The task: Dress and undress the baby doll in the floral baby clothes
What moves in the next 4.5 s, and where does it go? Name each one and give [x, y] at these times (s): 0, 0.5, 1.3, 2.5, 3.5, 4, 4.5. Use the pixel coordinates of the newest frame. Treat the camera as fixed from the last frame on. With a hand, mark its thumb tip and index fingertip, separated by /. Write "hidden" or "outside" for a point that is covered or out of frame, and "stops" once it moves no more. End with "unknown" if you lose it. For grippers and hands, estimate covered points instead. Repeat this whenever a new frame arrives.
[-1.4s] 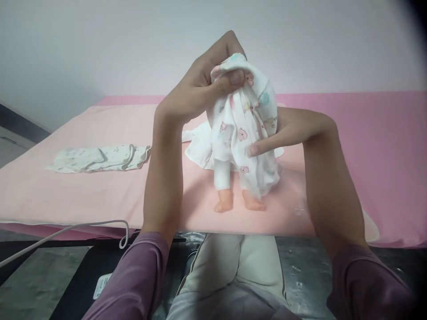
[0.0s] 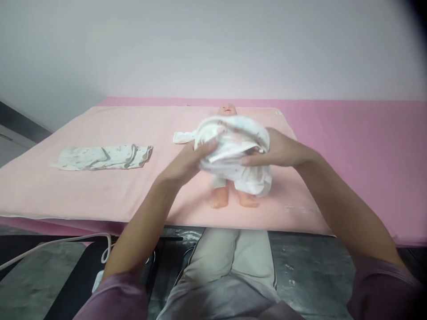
white floral baby pants: [235, 151] [231, 208] [233, 193] [233, 187] [236, 181] [233, 189] [239, 186]
left hand: [219, 142]/[228, 139] [216, 200]/[211, 195] [210, 183]/[212, 179] [239, 164]/[232, 168] [236, 165]/[233, 162] [237, 161]/[240, 161] [238, 164]/[242, 161]
right hand: [240, 157]/[235, 147] [231, 192]/[229, 191] [233, 181]/[232, 175] [239, 185]/[234, 181] [240, 172]/[239, 172] [243, 187]/[232, 175] [245, 176]/[236, 172]

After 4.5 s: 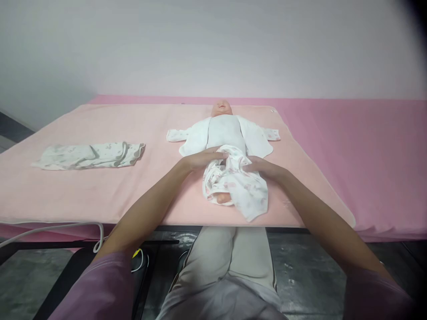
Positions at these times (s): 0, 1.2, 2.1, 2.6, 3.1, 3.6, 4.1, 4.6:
white floral baby pants: [235, 182] [231, 177] [234, 188] [245, 195] [247, 194] [245, 195] [236, 186] [235, 184]
left hand: [233, 159]/[238, 157] [227, 178]/[234, 172] [235, 181]/[242, 175] [243, 189]/[248, 181] [244, 187]/[247, 183] [240, 190]/[242, 188] [233, 187]/[239, 167] [236, 186]/[232, 174]
right hand: [241, 171]/[232, 168] [244, 171]/[232, 170] [238, 195]/[244, 189] [253, 197]/[255, 192] [258, 198]/[254, 200] [257, 201]/[255, 191] [248, 187]/[244, 174] [233, 158]/[247, 169]

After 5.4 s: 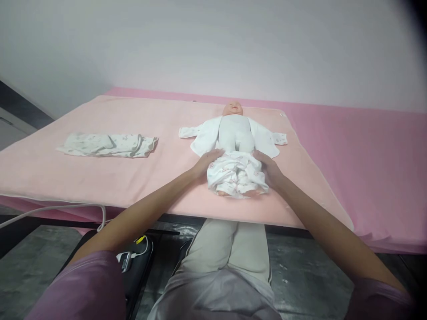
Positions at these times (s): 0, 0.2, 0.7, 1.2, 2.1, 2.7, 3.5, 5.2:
white floral baby pants: [237, 173] [233, 171] [236, 166] [236, 169] [234, 167] [232, 161] [232, 162] [229, 158]
baby doll in white top: [235, 134] [235, 134] [235, 134] [235, 134] [235, 134] [235, 134] [235, 134] [230, 123]
left hand: [227, 153]/[223, 158] [216, 148]/[204, 155] [232, 137]/[221, 144] [225, 136]/[221, 146] [223, 131]/[217, 141] [223, 123]/[219, 130] [224, 123]/[220, 130] [221, 119]/[217, 130]

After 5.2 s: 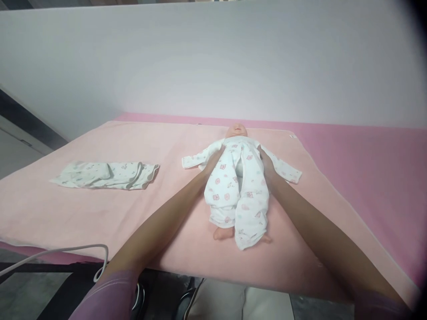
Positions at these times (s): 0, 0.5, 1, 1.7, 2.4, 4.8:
white floral baby pants: [238, 188] [238, 189] [238, 186] [238, 177] [240, 189] [241, 190]
left hand: [228, 146]/[224, 156] [232, 145]/[225, 149] [217, 154]/[218, 148] [215, 218]/[210, 211] [221, 266]/[214, 243] outside
right hand: [256, 144]/[246, 155] [249, 146]/[254, 152] [253, 150]/[253, 143] [237, 228]/[235, 226] [252, 257]/[254, 238] outside/[211, 317]

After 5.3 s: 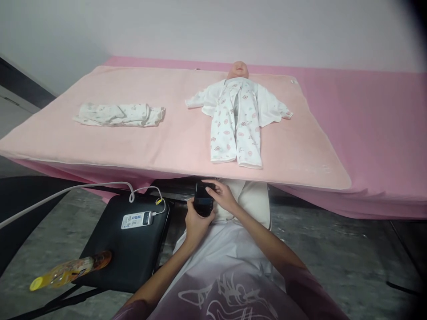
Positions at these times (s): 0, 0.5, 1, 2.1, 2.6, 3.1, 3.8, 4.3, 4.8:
black smartphone: [204, 199] [212, 195] [218, 193] [218, 194] [218, 194] [219, 194] [219, 194] [222, 192] [227, 190]
left hand: [213, 210]/[198, 199] [219, 205]/[206, 195] [225, 202]/[213, 192] [227, 202]/[213, 192] [227, 202]/[214, 192] [226, 203]/[214, 191] [227, 203]/[214, 192] [228, 201]/[216, 186] [233, 196]/[220, 181]
right hand: [206, 188]/[202, 182] [219, 183]/[214, 180] [224, 177]/[223, 183] [226, 184]/[225, 186] [224, 187]/[223, 184] [222, 191]/[222, 182] [226, 179]/[226, 186] [230, 180]/[228, 179] [236, 194]/[240, 180]

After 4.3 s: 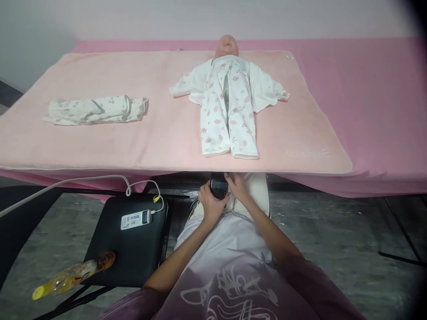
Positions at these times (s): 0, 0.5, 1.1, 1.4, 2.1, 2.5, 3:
left hand: [226, 194]/[212, 180] [230, 188]/[216, 174] [212, 189]/[217, 179] [212, 189]/[218, 179] [211, 194]/[222, 182] [206, 184]/[218, 173] [214, 62]/[215, 56]
right hand: [226, 173]/[224, 172] [233, 187]/[237, 171] [224, 202]/[235, 175] [225, 201]/[235, 175] [243, 194]/[238, 179] [268, 185]/[256, 181] [246, 57]/[242, 50]

